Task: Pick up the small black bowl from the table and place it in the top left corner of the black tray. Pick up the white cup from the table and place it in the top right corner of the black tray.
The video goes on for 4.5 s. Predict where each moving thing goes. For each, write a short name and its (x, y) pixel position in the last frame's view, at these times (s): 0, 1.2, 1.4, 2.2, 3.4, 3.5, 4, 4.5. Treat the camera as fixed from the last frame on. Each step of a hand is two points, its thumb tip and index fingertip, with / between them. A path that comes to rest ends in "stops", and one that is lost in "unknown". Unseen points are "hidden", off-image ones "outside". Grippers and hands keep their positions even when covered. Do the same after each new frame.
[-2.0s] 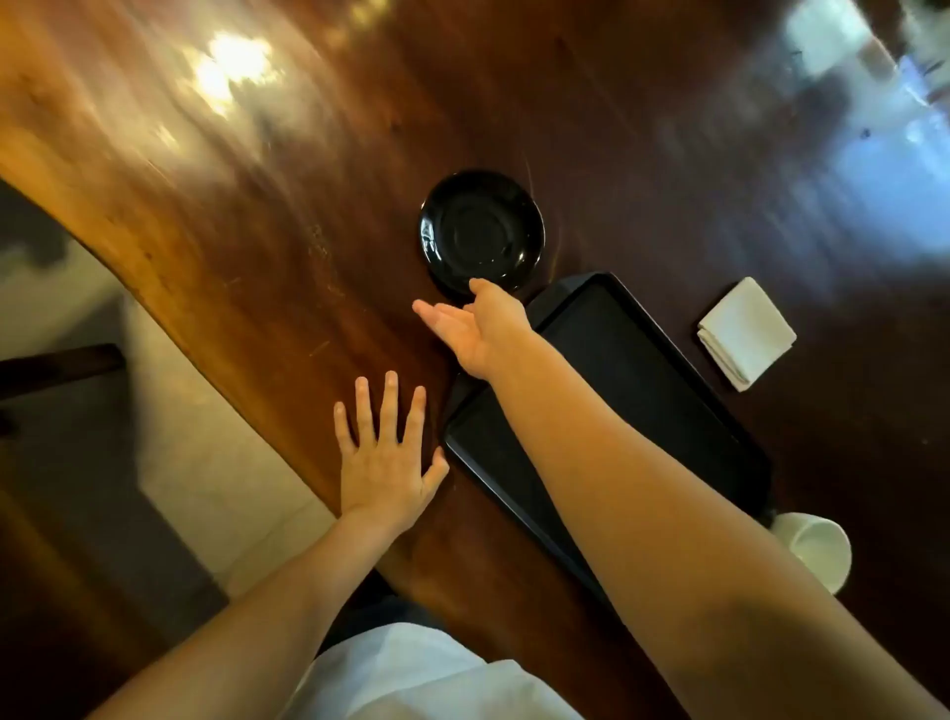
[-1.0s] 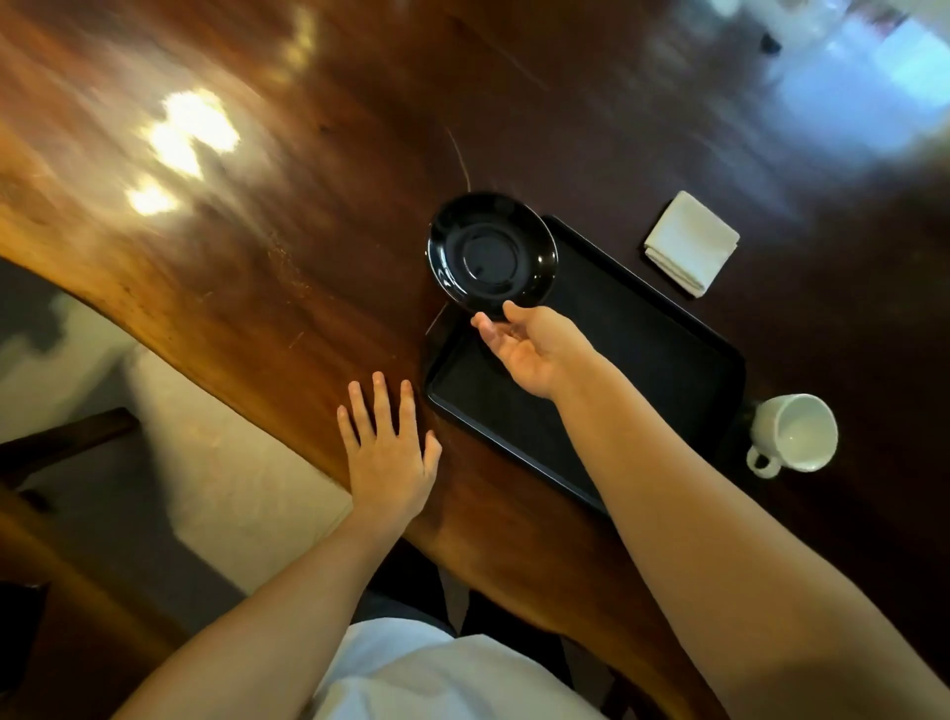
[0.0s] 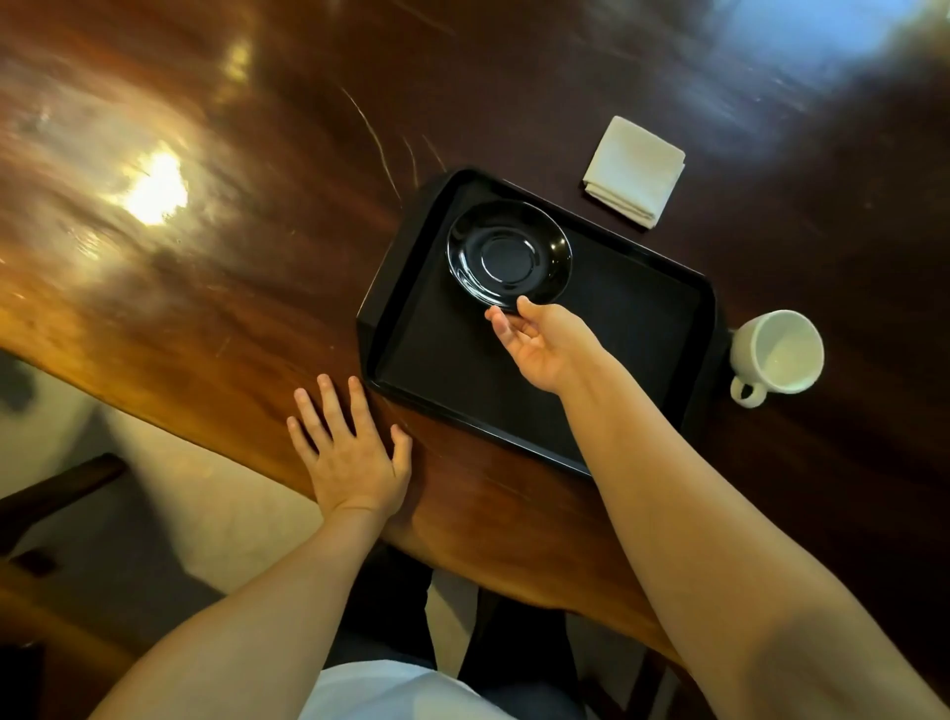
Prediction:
white cup: (776, 353) (776, 353) (776, 353) (776, 353) (802, 349) (805, 339) (711, 301) (665, 296)
right hand: (511, 306)/(510, 307) (510, 316)/(506, 316) (554, 329)/(553, 327) (756, 380)/(749, 393) (786, 372)/(743, 379) (787, 365)/(745, 373) (700, 325)/(667, 339) (653, 321)/(629, 338)

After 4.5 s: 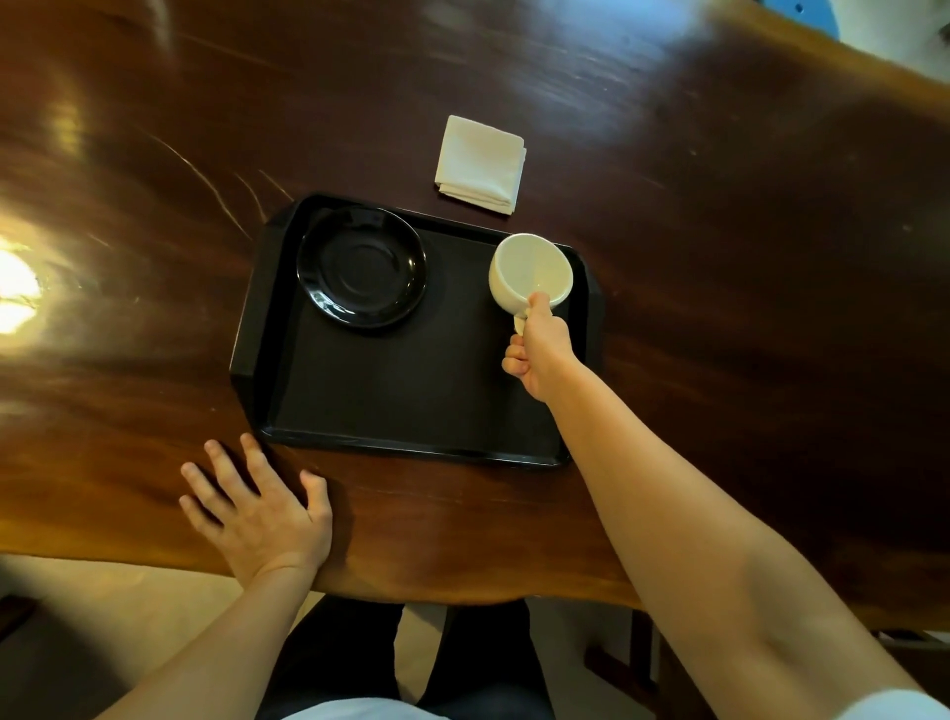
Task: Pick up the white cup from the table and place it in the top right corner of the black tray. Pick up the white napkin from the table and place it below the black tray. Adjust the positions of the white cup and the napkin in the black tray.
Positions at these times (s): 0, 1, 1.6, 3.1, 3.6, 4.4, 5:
folded white napkin: (481, 165) (481, 165) (481, 165) (475, 255) (449, 395) (439, 402) (439, 402)
right hand: (530, 300)/(514, 322) (584, 275)/(586, 287) (477, 169)/(514, 171) (487, 291)/(498, 245) (466, 421)/(475, 380) (501, 428)/(500, 407) (522, 335)/(521, 333)

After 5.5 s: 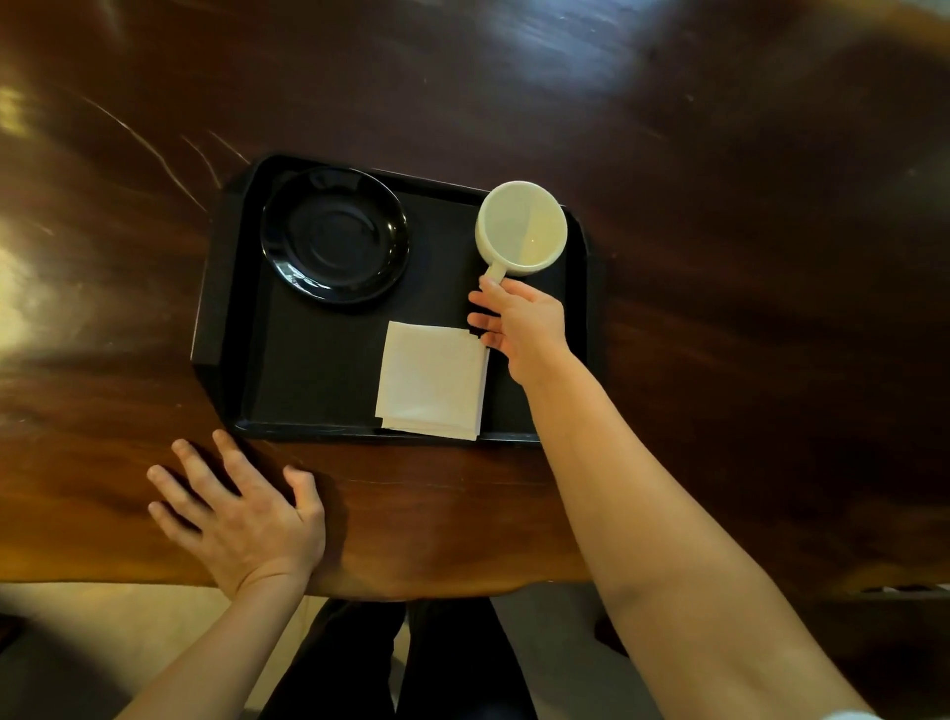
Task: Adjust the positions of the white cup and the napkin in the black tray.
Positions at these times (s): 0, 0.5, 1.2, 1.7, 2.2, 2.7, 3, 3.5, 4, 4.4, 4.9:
white cup: (521, 229) (550, 234) (562, 235) (560, 225) stops
folded white napkin: (432, 380) (432, 380) (432, 380) (432, 380) (432, 380) (432, 380) (432, 380) (429, 381) (447, 334) (458, 330) (452, 328)
right hand: (482, 279)/(485, 279) (544, 296)/(545, 293) (541, 296)/(545, 294) (548, 278)/(550, 282) (457, 284)/(451, 289) (370, 286)/(368, 291) (378, 285)/(377, 288) (459, 359)/(466, 336) (498, 326)/(499, 323) (508, 332)/(516, 327) (433, 361)/(461, 311)

